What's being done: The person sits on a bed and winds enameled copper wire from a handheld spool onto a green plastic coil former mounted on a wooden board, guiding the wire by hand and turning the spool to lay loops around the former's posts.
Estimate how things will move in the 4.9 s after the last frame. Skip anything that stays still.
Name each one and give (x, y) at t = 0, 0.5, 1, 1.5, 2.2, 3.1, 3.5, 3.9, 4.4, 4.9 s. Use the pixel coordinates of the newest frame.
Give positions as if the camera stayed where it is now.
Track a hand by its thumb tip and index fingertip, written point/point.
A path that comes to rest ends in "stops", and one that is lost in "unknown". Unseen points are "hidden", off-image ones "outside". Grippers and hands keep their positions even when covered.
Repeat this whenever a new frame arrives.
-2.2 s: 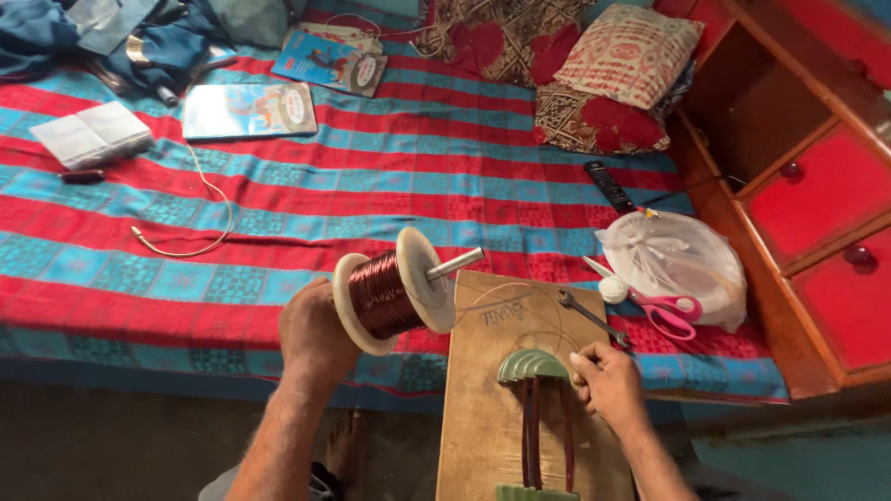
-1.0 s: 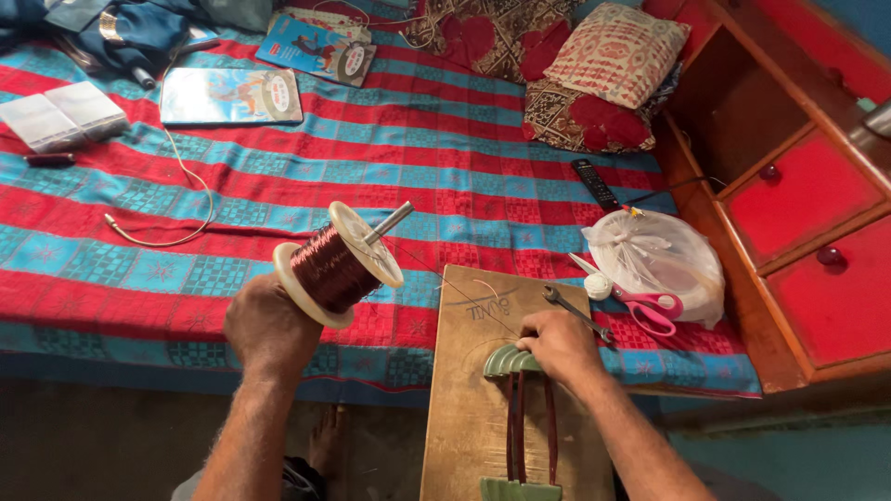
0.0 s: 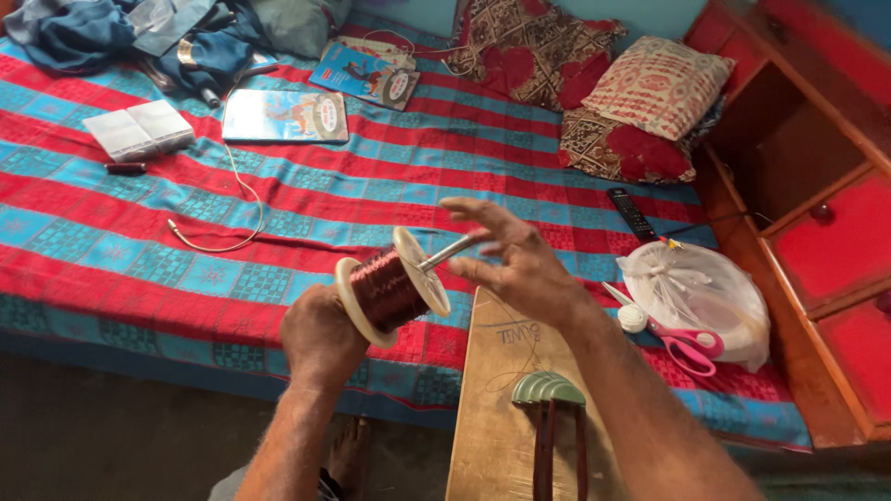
white spool of copper wire on a metal rod: (390, 288) (392, 287) (387, 282) (376, 278) (348, 262) (386, 272) (396, 274) (382, 270) stops
left hand: (388, 313)/(360, 305) (389, 310)/(365, 302) (383, 310)/(357, 303) (372, 298)/(346, 301) (357, 292)/(321, 297) (390, 302)/(357, 293) (399, 303)/(369, 282) (385, 292)/(353, 281) (385, 299)/(350, 294) (379, 291)/(342, 294)
right hand: (452, 266)/(446, 216) (443, 262)/(439, 255) (465, 232)/(452, 228) (441, 260)/(434, 254) (379, 400)/(375, 385) (412, 398)/(392, 398) (403, 419)/(392, 426) (473, 390)/(479, 351) (531, 382)/(529, 373) (549, 369)/(556, 359)

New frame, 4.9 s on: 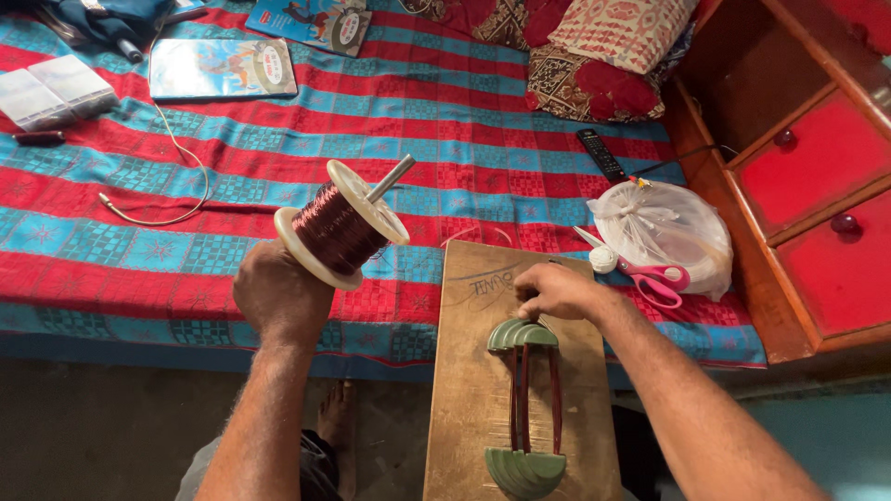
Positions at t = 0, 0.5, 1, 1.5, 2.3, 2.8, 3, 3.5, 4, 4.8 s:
white spool of copper wire on a metal rod: (340, 227) (337, 225) (355, 236) (359, 234) (382, 246) (355, 239) (360, 240) (383, 248) (382, 246) (323, 224)
left hand: (344, 253)/(305, 259) (341, 249)/(303, 254) (351, 262)/(324, 249) (362, 258)/(333, 238) (374, 257)/(359, 257) (356, 254)/(331, 254) (363, 256)/(337, 252) (372, 260)/(357, 254) (380, 263)/(358, 251) (330, 241)/(298, 242)
right hand: (524, 316)/(531, 305) (506, 323)/(506, 315) (477, 463)/(474, 444) (550, 491)/(556, 499) (552, 319)/(557, 328) (519, 321)/(522, 317) (500, 317)/(503, 310) (439, 229)/(443, 235) (482, 189)/(478, 206) (567, 286)/(567, 280)

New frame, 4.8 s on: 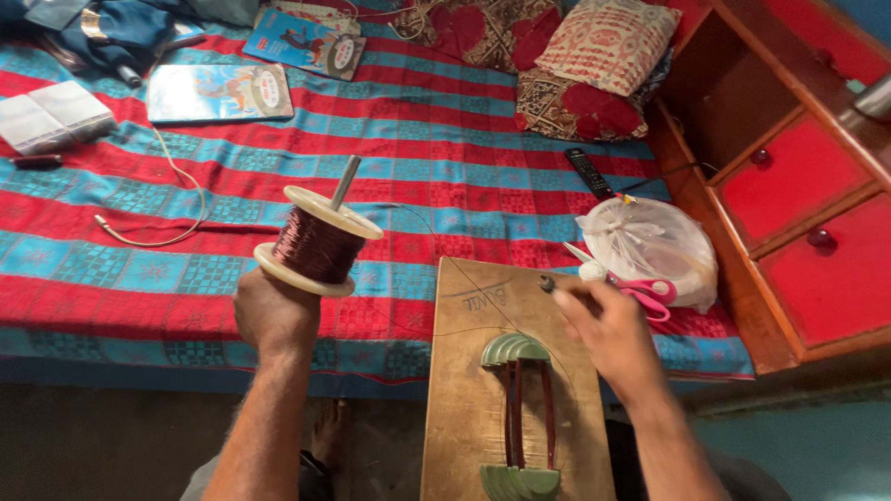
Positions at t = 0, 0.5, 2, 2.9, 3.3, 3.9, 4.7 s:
white spool of copper wire on a metal rod: (319, 244) (321, 246) (310, 242) (314, 252) (351, 256) (365, 257) (387, 268)
left hand: (325, 260)/(294, 261) (337, 269)/(299, 264) (321, 258)/(286, 251) (318, 262)/(290, 247) (357, 279)/(329, 252) (367, 273)/(341, 252) (387, 281)/(370, 273)
right hand: (557, 301)/(557, 294) (558, 377)/(557, 387) (557, 348)/(553, 352) outside (569, 489)/outside (495, 328)/(502, 333) (582, 400)/(589, 417)

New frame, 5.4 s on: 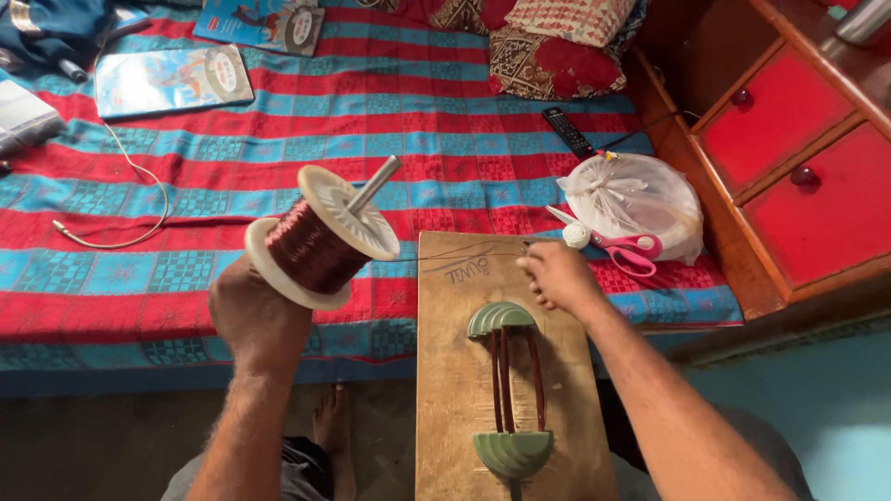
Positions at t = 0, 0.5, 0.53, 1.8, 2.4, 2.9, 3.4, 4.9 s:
white spool of copper wire on a metal rod: (319, 242) (293, 232) (288, 230) (301, 231) (361, 259) (285, 230) (353, 261) (302, 234)
left hand: (322, 250)/(298, 234) (293, 239)/(267, 229) (290, 238)/(262, 231) (306, 238)/(272, 221) (360, 275)/(337, 256) (296, 235)/(263, 226) (345, 280)/(327, 253) (307, 244)/(279, 234)
right hand: (524, 261)/(528, 275) (471, 280)/(485, 288) (468, 290)/(479, 297) (487, 318)/(482, 320) (572, 426)/(584, 440) (476, 332)/(471, 335) (535, 464)/(540, 458) (503, 296)/(513, 297)

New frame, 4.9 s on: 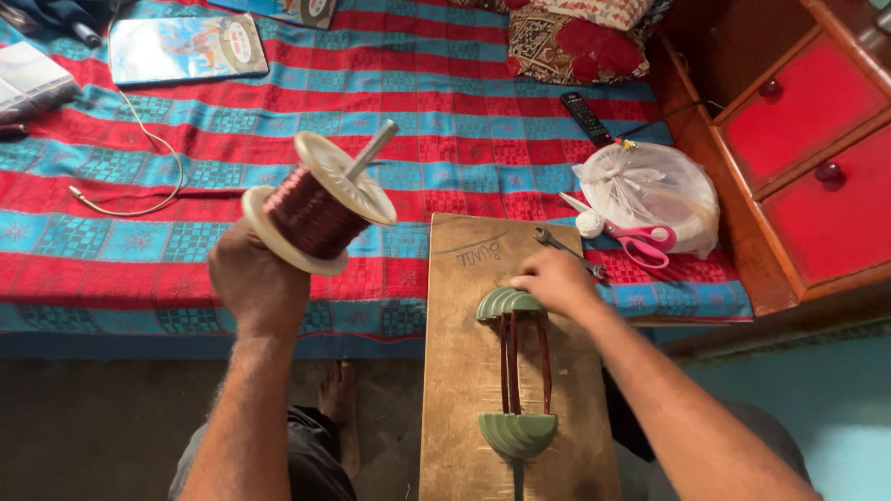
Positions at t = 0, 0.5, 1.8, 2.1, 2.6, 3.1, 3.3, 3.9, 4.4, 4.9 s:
white spool of copper wire on a metal rod: (317, 209) (376, 258) (366, 240) (329, 213) (360, 245) (376, 237) (356, 223) (385, 247) (341, 219) (379, 242)
left hand: (323, 219)/(295, 208) (363, 264)/(349, 244) (358, 262)/(339, 232) (331, 222)/(304, 198) (355, 267)/(335, 235) (372, 251)/(352, 230) (362, 238)/(333, 212) (372, 265)/(354, 233) (346, 241)/(314, 212) (374, 263)/(354, 241)
right hand: (513, 282)/(523, 283) (494, 447)/(494, 442) (577, 415)/(579, 417) (520, 279)/(532, 284) (480, 465)/(485, 455) (566, 309)/(581, 325) (501, 281)/(511, 276) (541, 445)/(547, 444) (483, 291)/(484, 287) (527, 448)/(527, 445)

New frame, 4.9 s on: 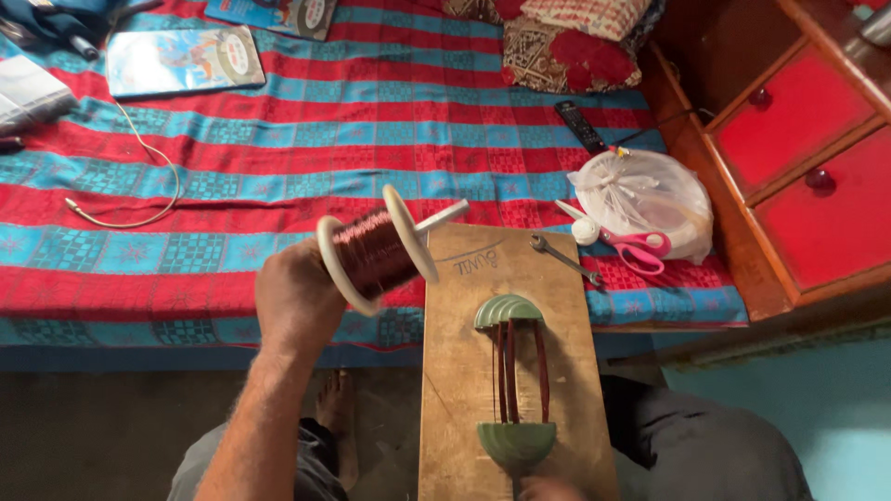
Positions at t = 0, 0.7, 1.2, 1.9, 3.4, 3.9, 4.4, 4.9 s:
white spool of copper wire on a metal rod: (376, 252) (338, 237) (370, 245) (380, 260) (320, 222) (380, 264) (355, 235) (388, 255)
left hand: (371, 273)/(351, 251) (337, 255)/(317, 221) (366, 266)/(348, 240) (372, 264)/(356, 246) (327, 236)/(286, 210) (372, 268)/(357, 240) (356, 253)/(328, 222) (372, 275)/(355, 247)
right hand: (526, 457)/(526, 454) (475, 433)/(469, 423) (572, 352)/(584, 365) (496, 476)/(501, 466) (502, 287)/(512, 282) (499, 474)/(504, 471) (502, 290)/(512, 285) (509, 474)/(506, 458)

